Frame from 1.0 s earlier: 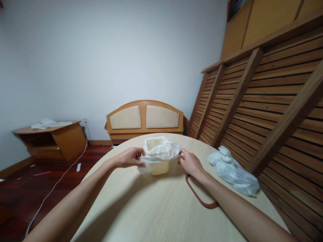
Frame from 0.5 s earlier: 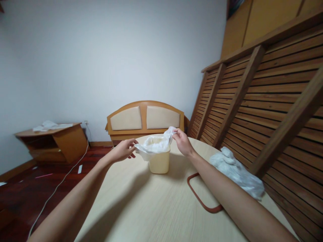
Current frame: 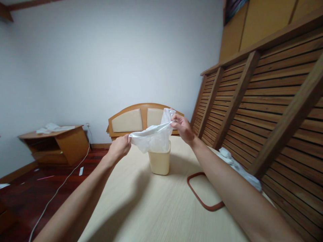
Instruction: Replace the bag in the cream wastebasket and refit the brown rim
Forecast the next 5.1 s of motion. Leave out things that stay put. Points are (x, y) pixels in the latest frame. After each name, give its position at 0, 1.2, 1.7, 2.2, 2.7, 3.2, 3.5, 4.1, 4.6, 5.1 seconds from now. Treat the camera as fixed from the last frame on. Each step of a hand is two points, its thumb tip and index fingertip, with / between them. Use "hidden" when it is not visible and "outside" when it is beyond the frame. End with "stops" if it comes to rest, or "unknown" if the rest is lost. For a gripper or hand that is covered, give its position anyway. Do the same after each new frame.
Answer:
empty white plastic bag: (153, 136) (164, 219) (165, 223) (159, 217) (161, 224) (161, 221) (166, 208) (179, 208) (177, 180) (164, 193)
left hand: (132, 136)/(133, 140) (148, 187)/(150, 179) (145, 181)/(149, 182) (126, 164)/(127, 173) (156, 195)/(166, 173) (161, 177)/(172, 166) (146, 169)/(150, 164) (158, 199)/(149, 163) (161, 169)/(166, 162) (171, 193)/(172, 178)
right hand: (170, 124)/(174, 124) (185, 170)/(184, 182) (180, 196)/(177, 185) (192, 205)/(170, 179) (182, 219)/(177, 207) (187, 201)/(184, 203) (197, 191)/(195, 191) (210, 168)/(207, 168) (199, 176)/(186, 150) (166, 208)/(159, 180)

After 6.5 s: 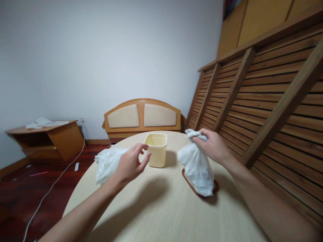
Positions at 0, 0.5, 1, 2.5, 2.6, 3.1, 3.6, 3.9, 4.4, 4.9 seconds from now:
white plastic bag with crumpled paper: (197, 165) (180, 177) (165, 165) (165, 172) (165, 170) (177, 165) (169, 167) (167, 165) (167, 159) (162, 154)
left hand: (148, 153)/(147, 148) (177, 146)/(174, 148) (167, 134)/(166, 135) (168, 138)/(165, 136) (166, 137)/(164, 133) (158, 137)/(154, 135) (165, 139)/(162, 136) (146, 130)/(147, 134) (141, 129)/(135, 122) (137, 136)/(130, 127)
right hand: (192, 136)/(195, 139) (175, 153)/(173, 153) (172, 141)/(169, 139) (161, 149)/(160, 148) (162, 146)/(163, 145) (170, 132)/(178, 132) (164, 144)/(162, 124) (171, 130)/(172, 121) (181, 124)/(184, 112) (183, 131)/(185, 116)

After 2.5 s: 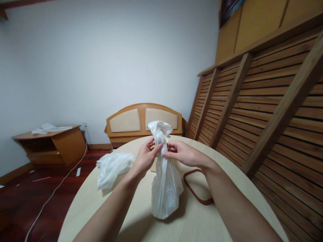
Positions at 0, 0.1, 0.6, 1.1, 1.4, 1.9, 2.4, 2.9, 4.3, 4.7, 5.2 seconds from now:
white plastic bag with crumpled paper: (165, 176) (165, 175) (177, 169) (169, 171) (167, 169) (167, 163) (162, 159) (159, 188) (163, 165) (154, 124) (156, 137)
left hand: (167, 143)/(165, 140) (166, 142)/(164, 138) (157, 142)/(154, 139) (164, 143)/(162, 140) (147, 135)/(147, 139) (141, 134)/(135, 127) (138, 140)/(132, 132) (160, 212)/(162, 186) (166, 179)/(163, 157) (154, 132)/(152, 124) (157, 138)/(154, 130)
right hand: (161, 153)/(160, 153) (161, 150)/(163, 149) (170, 137)/(177, 137) (163, 149)/(161, 129) (171, 134)/(171, 126) (180, 129)/(182, 117) (182, 135)/(185, 121) unknown

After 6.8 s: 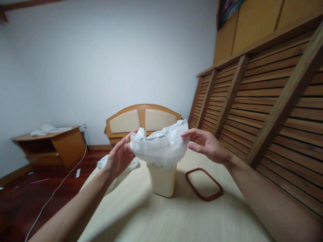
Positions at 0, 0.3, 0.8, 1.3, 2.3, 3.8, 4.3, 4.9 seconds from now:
white plastic bag with crumpled paper: (160, 146) (165, 185) (167, 180) (152, 173) (165, 164) (161, 175) (161, 175) (163, 172)
left hand: (130, 138)/(137, 132) (129, 142)/(142, 149) (151, 184)/(157, 173) (142, 151)/(140, 151) (150, 137)/(145, 135) unknown
right hand: (187, 147)/(180, 137) (213, 153)/(184, 148) (182, 201)/(181, 198) (181, 191)/(174, 191) (179, 135)/(170, 138) (176, 161)/(176, 161) (160, 148)/(160, 147) (164, 139)/(162, 138)

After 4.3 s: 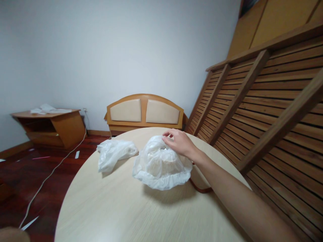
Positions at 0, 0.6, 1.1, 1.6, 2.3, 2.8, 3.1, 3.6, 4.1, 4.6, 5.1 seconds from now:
white plastic bag with crumpled paper: (162, 164) (164, 161) (163, 159) (163, 161) (165, 171) (166, 168) (165, 167) (165, 169) (165, 168) (165, 177) (167, 182)
cream wastebasket: (163, 167) (163, 167) (163, 167) (163, 167) (164, 174) (165, 174) (164, 176) (163, 177) (164, 176) stops
right hand: (164, 138)/(163, 137) (168, 130)/(166, 128) (170, 136)/(170, 136) (162, 137)/(162, 140) (169, 145)/(163, 139) (162, 131)/(162, 133) (163, 138)/(164, 140) (170, 150)/(169, 149) (183, 186)/(179, 176) (184, 216)/(185, 217) (185, 168)/(188, 149)

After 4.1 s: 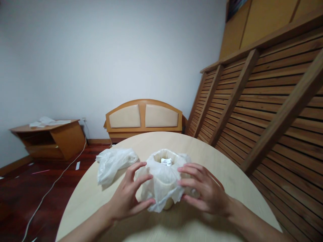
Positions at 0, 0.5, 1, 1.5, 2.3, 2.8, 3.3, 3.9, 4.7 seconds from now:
white plastic bag with crumpled paper: (165, 177) (166, 187) (168, 192) (169, 193) (165, 194) (165, 191) (167, 192) (169, 192) (161, 194)
cream wastebasket: (165, 185) (166, 184) (166, 184) (166, 184) (164, 182) (164, 177) (166, 177) (168, 177) (166, 184)
brown plastic rim: (208, 177) (208, 177) (208, 177) (208, 177) (208, 177) (208, 177) (200, 179) (204, 170) (163, 168)
left hand: (151, 199)/(152, 178) (160, 223)/(161, 222) (145, 169)/(145, 160) unknown
right hand: (185, 196)/(180, 185) (189, 230)/(190, 230) (185, 175)/(187, 155) (190, 173)/(189, 155) (178, 197)/(183, 150) (172, 199)/(171, 156) (189, 194)/(187, 165) (197, 172)/(201, 154) (158, 181)/(163, 151)

